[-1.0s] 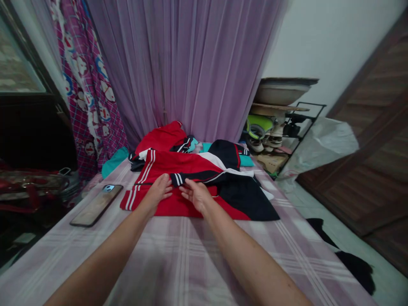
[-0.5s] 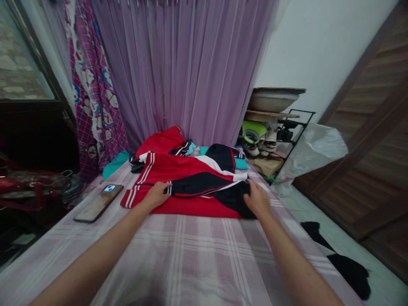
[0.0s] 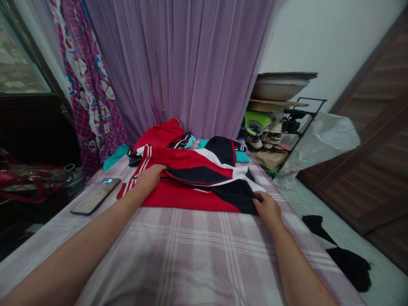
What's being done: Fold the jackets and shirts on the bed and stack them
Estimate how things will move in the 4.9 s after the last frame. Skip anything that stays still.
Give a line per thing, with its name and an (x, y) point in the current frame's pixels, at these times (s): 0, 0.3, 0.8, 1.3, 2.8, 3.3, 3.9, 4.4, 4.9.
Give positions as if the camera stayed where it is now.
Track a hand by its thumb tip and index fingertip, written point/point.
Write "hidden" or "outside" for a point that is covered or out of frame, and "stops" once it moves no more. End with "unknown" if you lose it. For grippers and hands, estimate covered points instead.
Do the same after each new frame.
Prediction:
red, navy and white track jacket: (194, 179) (197, 179) (194, 182) (190, 181) (197, 189) (190, 191) (187, 192) (188, 189) (191, 191)
left hand: (158, 172)/(167, 167) (133, 180)/(142, 173) (132, 192)/(141, 183) (160, 194)/(160, 184) (171, 202)/(172, 191) (153, 162)/(152, 154) (152, 153)/(150, 154) (162, 163)/(163, 160) (168, 177)/(165, 167)
right hand: (255, 199)/(252, 194) (256, 203)/(249, 200) (250, 201)/(242, 195) (190, 193)/(191, 185) (203, 200)/(201, 189) (212, 174)/(211, 174) (206, 153)/(208, 155) (199, 163)/(198, 160) (206, 169)/(206, 164)

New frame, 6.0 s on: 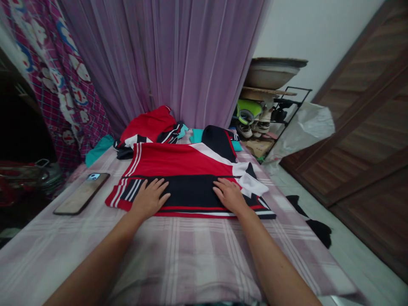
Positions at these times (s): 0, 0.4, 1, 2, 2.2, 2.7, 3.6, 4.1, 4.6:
left hand: (167, 195)/(168, 184) (150, 183)/(150, 176) (146, 181)/(142, 172) (159, 196)/(159, 187) stops
right hand: (214, 189)/(212, 184) (224, 190)/(222, 182) (225, 189)/(223, 182) (221, 193)/(221, 184) stops

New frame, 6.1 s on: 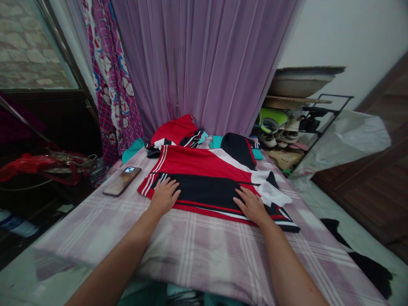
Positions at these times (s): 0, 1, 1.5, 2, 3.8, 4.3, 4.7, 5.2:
red, navy and white track jacket: (210, 178) (209, 179) (208, 178) (206, 178) (209, 185) (210, 184) (211, 186) (212, 189)
left hand: (179, 190)/(180, 184) (152, 176)/(148, 177) (150, 174)/(147, 172) (170, 182)/(168, 173) (171, 151)/(172, 152) (163, 163)/(169, 164) (164, 167)/(169, 168) (164, 156)/(167, 156)
right hand: (235, 198)/(234, 190) (235, 198)/(234, 190) (235, 198)/(234, 190) (235, 198)/(235, 190) (242, 145)/(246, 146) (254, 164)/(254, 167) (253, 186)/(260, 183) (257, 168)/(260, 170)

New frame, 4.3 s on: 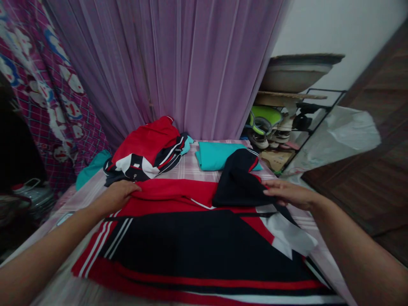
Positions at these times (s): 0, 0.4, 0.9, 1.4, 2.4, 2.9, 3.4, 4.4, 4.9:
red, navy and white track jacket: (201, 223) (203, 224) (204, 223) (206, 224) hidden (202, 230) (202, 230) (199, 234) (206, 235)
left hand: (131, 195)/(141, 193) (130, 205)/(140, 200) (132, 183)/(138, 180) (129, 188)/(128, 187) (155, 205)/(159, 194) (133, 200)/(143, 191) (145, 301)/(155, 276) (119, 294)/(140, 256) (118, 293)/(136, 235)
right hand: (262, 194)/(259, 192) (260, 219)/(268, 214) (259, 187)/(261, 187) (264, 188)/(262, 182) unknown

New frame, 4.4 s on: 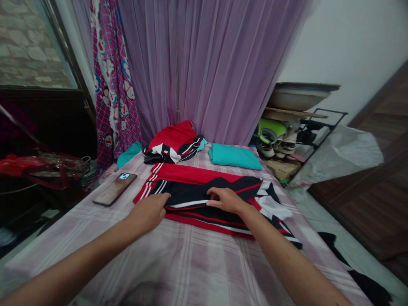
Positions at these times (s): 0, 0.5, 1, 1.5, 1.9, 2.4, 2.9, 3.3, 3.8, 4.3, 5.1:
left hand: (162, 208)/(171, 198) (179, 179)/(179, 172) unknown
right hand: (207, 202)/(207, 195) (257, 192)/(249, 192) (244, 179)/(244, 179) (241, 176)/(238, 174) (234, 186)/(230, 184) (245, 201)/(238, 201) (232, 186)/(231, 180) (260, 205)/(254, 207) (237, 207)/(229, 200) (235, 177)/(236, 177) (234, 193)/(232, 188)

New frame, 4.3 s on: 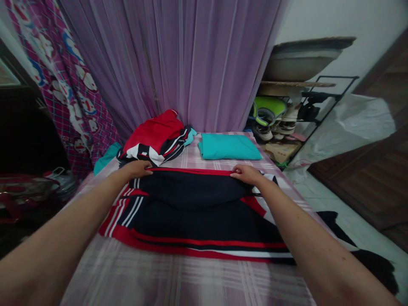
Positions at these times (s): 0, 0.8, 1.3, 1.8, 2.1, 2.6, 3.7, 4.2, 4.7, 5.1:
red, navy and white track jacket: (201, 208) (200, 206) (201, 205) (200, 206) (199, 206) (199, 206) (200, 208) (198, 208) (198, 211) (211, 209)
left hand: (151, 172)/(151, 170) (191, 208)/(199, 197) (205, 184)/(208, 182) (190, 196)/(194, 190) (166, 185)/(163, 175) (167, 186)/(163, 175) (128, 195)/(121, 192) (130, 218)/(118, 218) (126, 224)/(115, 219) (136, 215)/(135, 201)
right hand: (230, 175)/(232, 173) (231, 197)/(228, 191) (233, 187)/(230, 186) (229, 177)/(226, 173) (222, 183)/(224, 175) (224, 182)/(226, 174) (190, 192)/(185, 185) (139, 173)/(140, 171) (145, 174)/(142, 170) (179, 161)/(174, 160)

